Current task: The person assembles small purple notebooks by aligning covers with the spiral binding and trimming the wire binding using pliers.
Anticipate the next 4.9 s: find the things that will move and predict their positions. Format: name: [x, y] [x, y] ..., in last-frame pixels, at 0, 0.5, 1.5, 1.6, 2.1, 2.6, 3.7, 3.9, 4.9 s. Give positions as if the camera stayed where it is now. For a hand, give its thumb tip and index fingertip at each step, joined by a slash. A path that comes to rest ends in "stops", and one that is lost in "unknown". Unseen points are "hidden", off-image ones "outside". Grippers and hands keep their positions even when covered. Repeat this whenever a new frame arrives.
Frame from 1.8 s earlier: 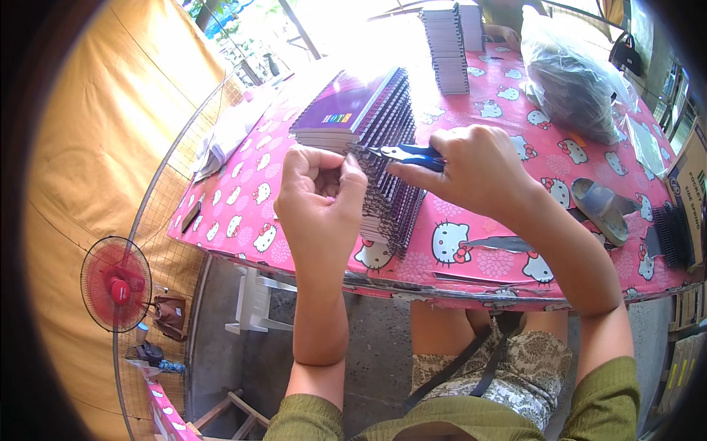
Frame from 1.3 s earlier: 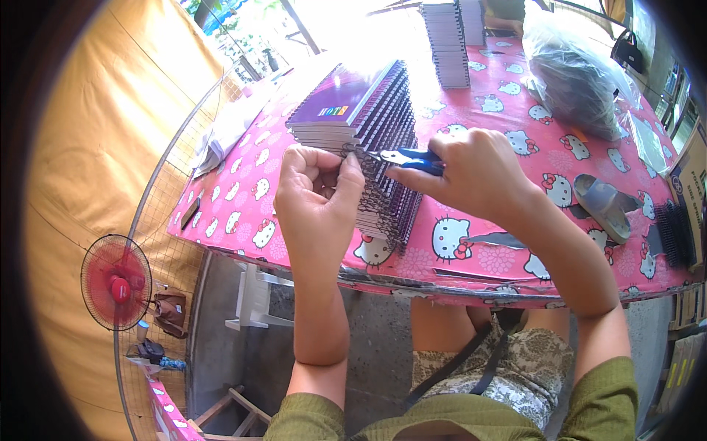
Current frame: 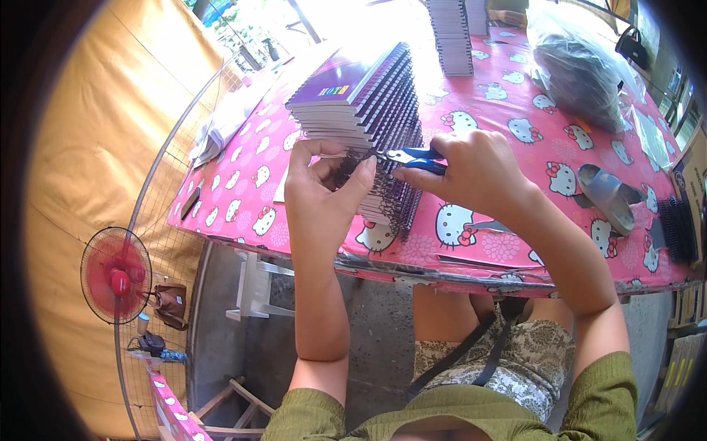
blue-handled cutting pliers: [413, 159] [414, 169] [420, 174] [421, 178] [430, 183] [428, 188] [434, 194] [423, 201] [438, 210]
bunch of black wire offcuts: [344, 173] [344, 177] [358, 182] [353, 185] [352, 190] [352, 196] [364, 213] [362, 211] [364, 218]
left hand: [366, 158]/[339, 150] [369, 170]/[341, 159] [378, 176]/[352, 167] [377, 178]/[350, 168] [380, 183]/[348, 170] [381, 188]/[349, 177] [387, 201]/[364, 193] [386, 201]/[363, 195] [387, 210]/[361, 201]
right hand: [402, 179]/[451, 163] [408, 191]/[451, 173] [412, 191]/[451, 175] [417, 194]/[455, 182] [426, 199]/[458, 179] [425, 204]/[455, 180] [421, 207]/[452, 182] [418, 215]/[450, 201] [431, 226]/[457, 205]

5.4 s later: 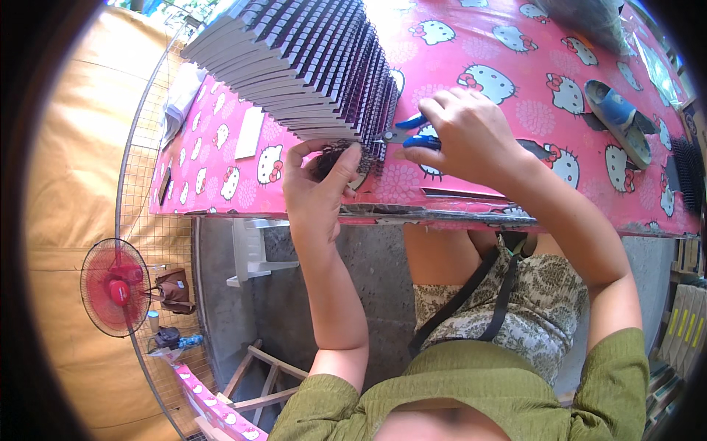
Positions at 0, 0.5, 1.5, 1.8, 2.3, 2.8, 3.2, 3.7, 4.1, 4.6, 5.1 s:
blue-handled cutting pliers: [413, 133] [412, 137] [402, 145] [418, 144] [404, 146] [406, 149] [402, 144] [407, 147] [415, 146] [411, 146] [409, 149]
bunch of black wire offcuts: [333, 161] [337, 165] [344, 166] [343, 171] [346, 170] [349, 169] [349, 169] [356, 169] [350, 171] [354, 170] [359, 171]
left hand: [355, 150]/[323, 143] [362, 155]/[334, 146] [368, 157]/[338, 152] [367, 161]/[342, 155] [369, 162]/[345, 155] [371, 161]/[345, 154] [371, 161]/[346, 155] [377, 164]/[349, 158] [375, 167]/[347, 159] [380, 166]/[356, 160] [383, 166]/[362, 157]
right hand: [399, 152]/[432, 118] [395, 153]/[430, 124] [399, 158]/[428, 139] [407, 156]/[435, 136] [402, 162]/[429, 134] [404, 164]/[432, 148] [400, 157]/[426, 131] [407, 162]/[430, 136] [411, 161]/[438, 135] [418, 158]/[434, 131] [412, 166]/[433, 139]

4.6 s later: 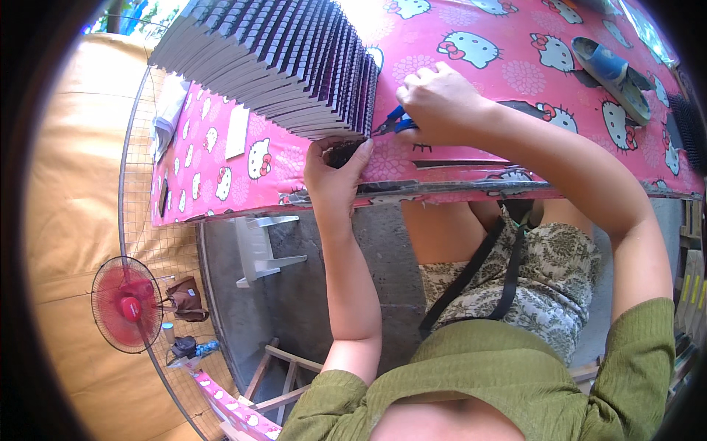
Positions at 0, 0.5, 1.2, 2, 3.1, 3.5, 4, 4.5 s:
blue-handled cutting pliers: [397, 121] [394, 125] [391, 123] [485, 46] [459, 72] [490, 34] [478, 38] [482, 35]
bunch of black wire offcuts: [341, 153] [347, 153] [347, 157] [386, 152] hidden hidden hidden hidden
left hand: [367, 145]/[342, 143] [370, 146]/[348, 139] [368, 148]/[345, 142] [415, 138]/[394, 128] unknown
right hand: [405, 133]/[419, 103] [400, 142]/[419, 112] [401, 141]/[412, 107] [484, 19]/[477, 64] [465, 34]/[454, 71] [495, 18]/[484, 25] [485, 17]/[471, 33] [488, 14]/[476, 30]

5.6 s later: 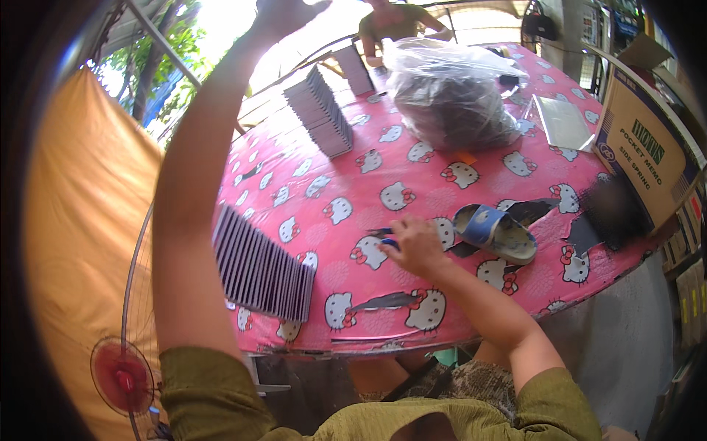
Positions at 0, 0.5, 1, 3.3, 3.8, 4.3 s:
blue-handled cutting pliers: [391, 237] [422, 264] stops
right hand: [391, 242]/[406, 224] [473, 366]/[515, 277] unknown

